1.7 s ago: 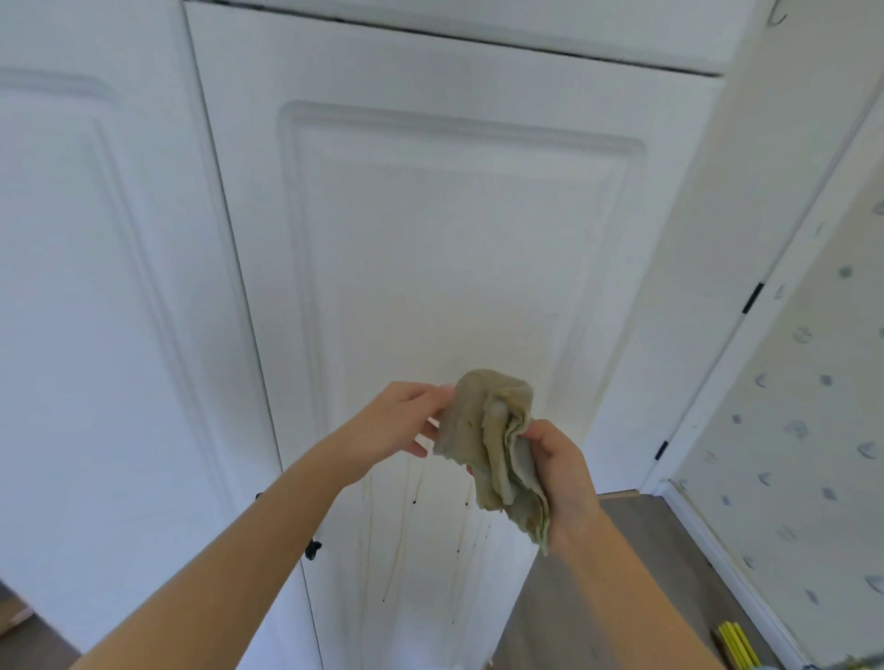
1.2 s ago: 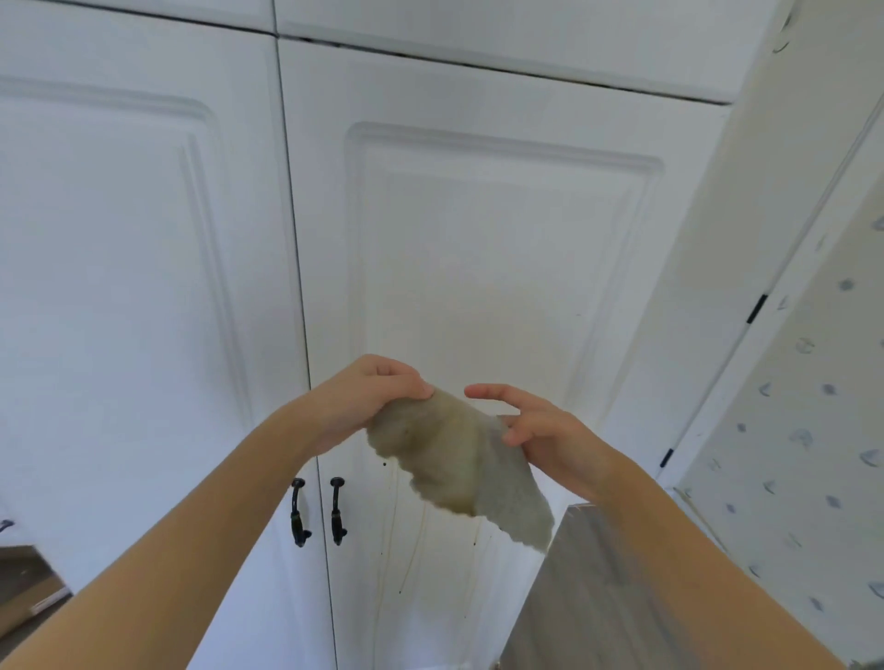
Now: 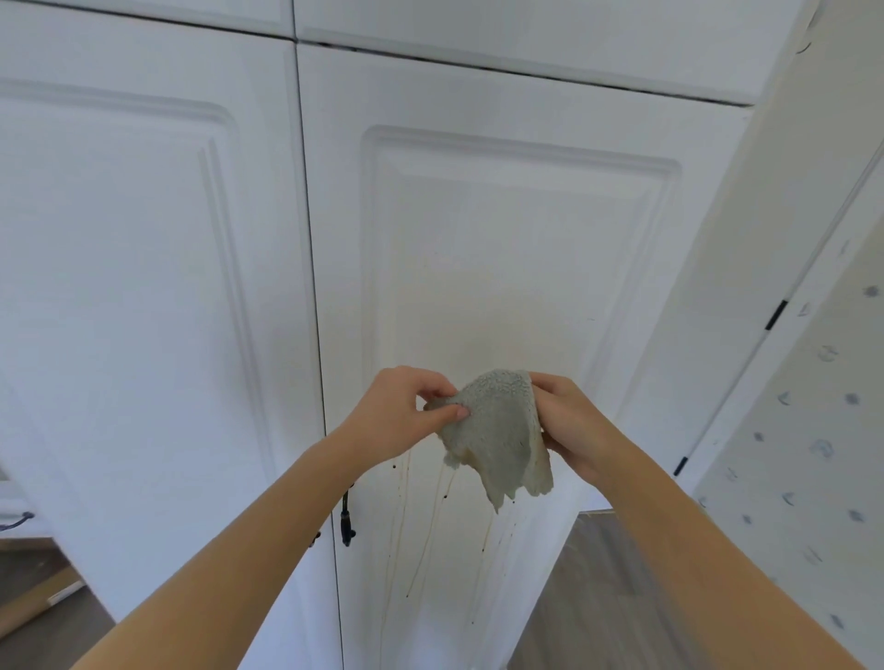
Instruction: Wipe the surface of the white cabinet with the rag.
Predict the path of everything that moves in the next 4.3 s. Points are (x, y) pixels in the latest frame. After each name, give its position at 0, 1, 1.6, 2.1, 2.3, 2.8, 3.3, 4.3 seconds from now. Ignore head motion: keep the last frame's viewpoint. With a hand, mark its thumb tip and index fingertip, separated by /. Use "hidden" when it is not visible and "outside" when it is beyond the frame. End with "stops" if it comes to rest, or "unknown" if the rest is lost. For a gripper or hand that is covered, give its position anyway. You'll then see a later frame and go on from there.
gray-green rag: (497, 431) (481, 429) (500, 314) (474, 311) (462, 404) (473, 285) (420, 449) (395, 483)
left hand: (466, 406)/(464, 408) (470, 405)/(455, 406) (479, 301)/(471, 289) (413, 297)/(422, 257) (394, 340)/(403, 291) (375, 334)/(384, 289) (373, 403)/(373, 365) (354, 468)/(352, 424)
right hand: (504, 390)/(484, 400) (517, 389)/(494, 391) (540, 286)/(542, 271) (446, 325)/(452, 278) (443, 430)/(426, 392) (435, 291)/(478, 245) (391, 456)/(411, 418) (372, 493)/(373, 460)

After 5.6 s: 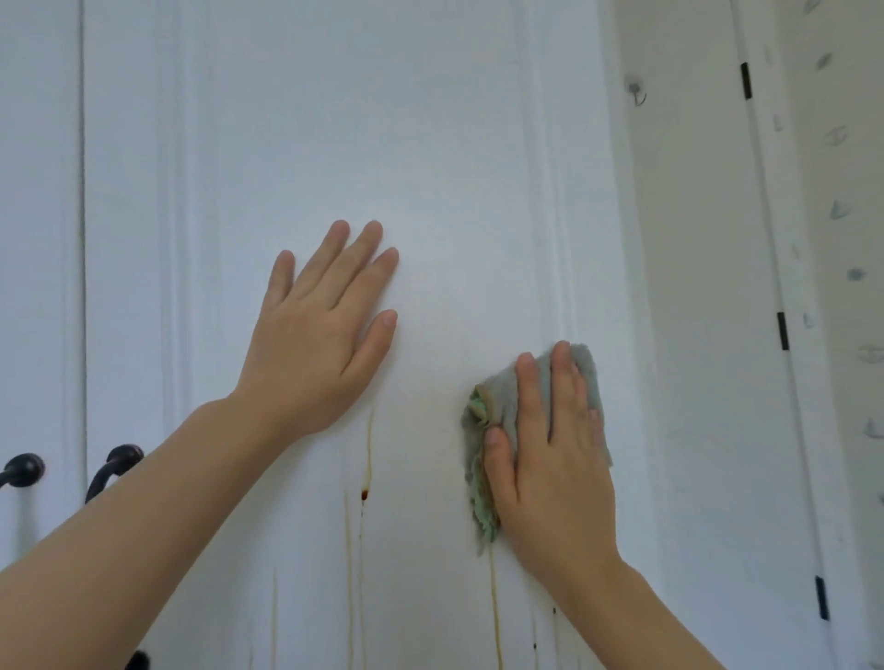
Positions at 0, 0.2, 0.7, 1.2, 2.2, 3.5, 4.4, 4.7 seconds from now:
gray-green rag: (533, 426) (551, 549) (507, 261) (475, 530) (388, 483) (279, 504) outside outside
left hand: (384, 303)/(387, 247) (370, 355)/(372, 291) (315, 389)/(315, 324) (305, 404)/(303, 331) (217, 458)/(245, 383) outside/(161, 612) outside outside
right hand: (498, 421)/(526, 349) (511, 546)/(534, 467) (465, 238)/(514, 181) (409, 547)/(449, 450) (332, 520)/(344, 420) (223, 532)/(257, 445) outside/(315, 642) outside

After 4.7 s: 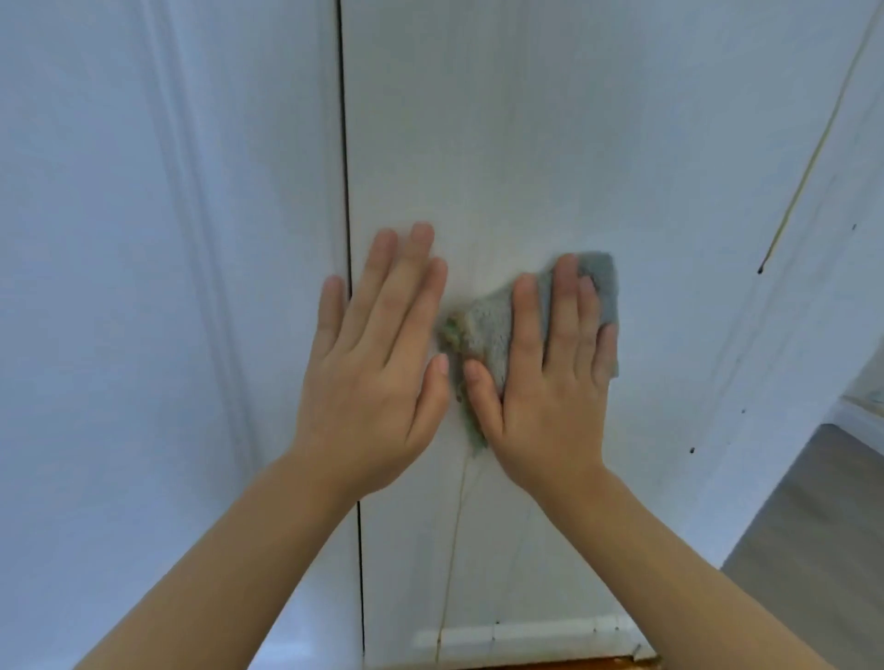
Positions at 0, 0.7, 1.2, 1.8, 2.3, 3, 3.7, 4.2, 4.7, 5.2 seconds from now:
gray-green rag: (530, 334) (523, 376) (483, 534) (452, 630) (506, 633) (514, 609) (587, 291) (482, 525) (676, 16) outside
left hand: (437, 338)/(426, 250) (426, 473)/(410, 398) (415, 537)/(399, 482) (414, 568)/(401, 523) (416, 573)/(402, 526) (415, 572)/(403, 525) (382, 503)/(368, 414) (382, 534)/(373, 438) (621, 64)/outside outside
right hand: (471, 347)/(528, 267) (469, 387)/(523, 316) (437, 565)/(435, 520) outside/(406, 664) (545, 647)/(464, 643) (542, 635)/(482, 645) (557, 301)/(603, 222) (477, 545)/(435, 512) (609, 43)/outside outside

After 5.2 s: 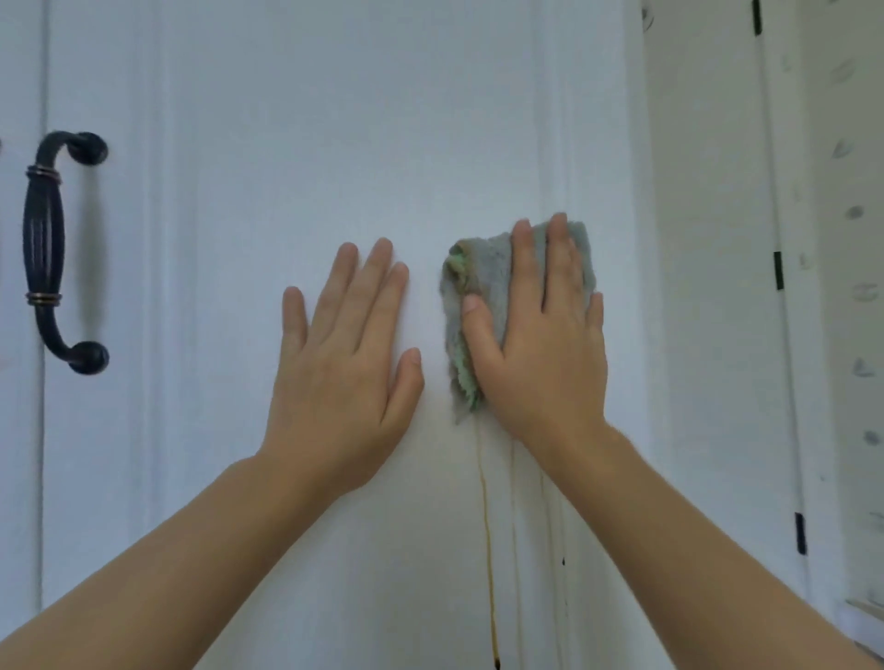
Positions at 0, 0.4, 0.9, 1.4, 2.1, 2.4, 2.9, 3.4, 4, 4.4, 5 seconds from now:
gray-green rag: (517, 301) (533, 528) (510, 458) (527, 521) outside outside outside outside outside outside outside
left hand: (409, 343)/(393, 260) (418, 444)/(420, 363) (408, 489)/(414, 412) (430, 606)/(440, 517) outside outside outside outside outside outside outside
right hand: (471, 295)/(523, 215) (495, 530)/(536, 444) (464, 451)/(530, 382) (480, 519)/(541, 440) outside outside/(567, 646) outside outside outside outside outside

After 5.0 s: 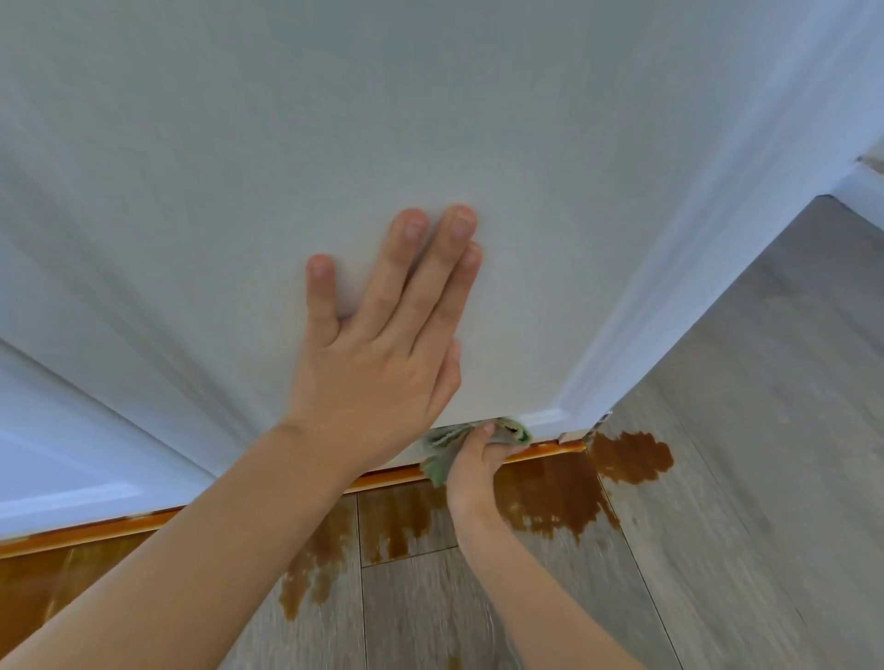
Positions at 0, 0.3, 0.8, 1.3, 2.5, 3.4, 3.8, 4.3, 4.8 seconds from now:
gray-green rag: (472, 442) (445, 453) (595, 386) hidden hidden hidden hidden (183, 320) (254, 458)
left hand: (440, 320)/(462, 229) (442, 322)/(462, 227) (423, 364)/(449, 236) unknown
right hand: (490, 420)/(528, 436) (461, 430)/(471, 434) (626, 363)/(611, 359) unknown

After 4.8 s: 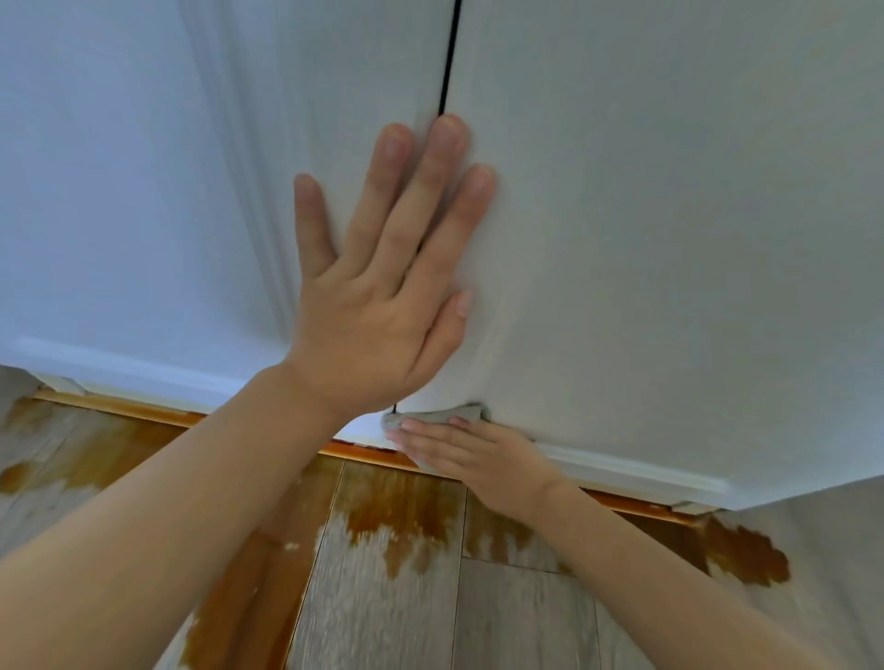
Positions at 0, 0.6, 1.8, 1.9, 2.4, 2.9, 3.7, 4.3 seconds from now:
gray-green rag: (437, 420) (527, 446) outside hidden hidden hidden hidden hidden
left hand: (461, 270)/(476, 151) (546, 378)/(618, 309) unknown
right hand: (467, 454)/(399, 446) (507, 486)/(472, 463) unknown

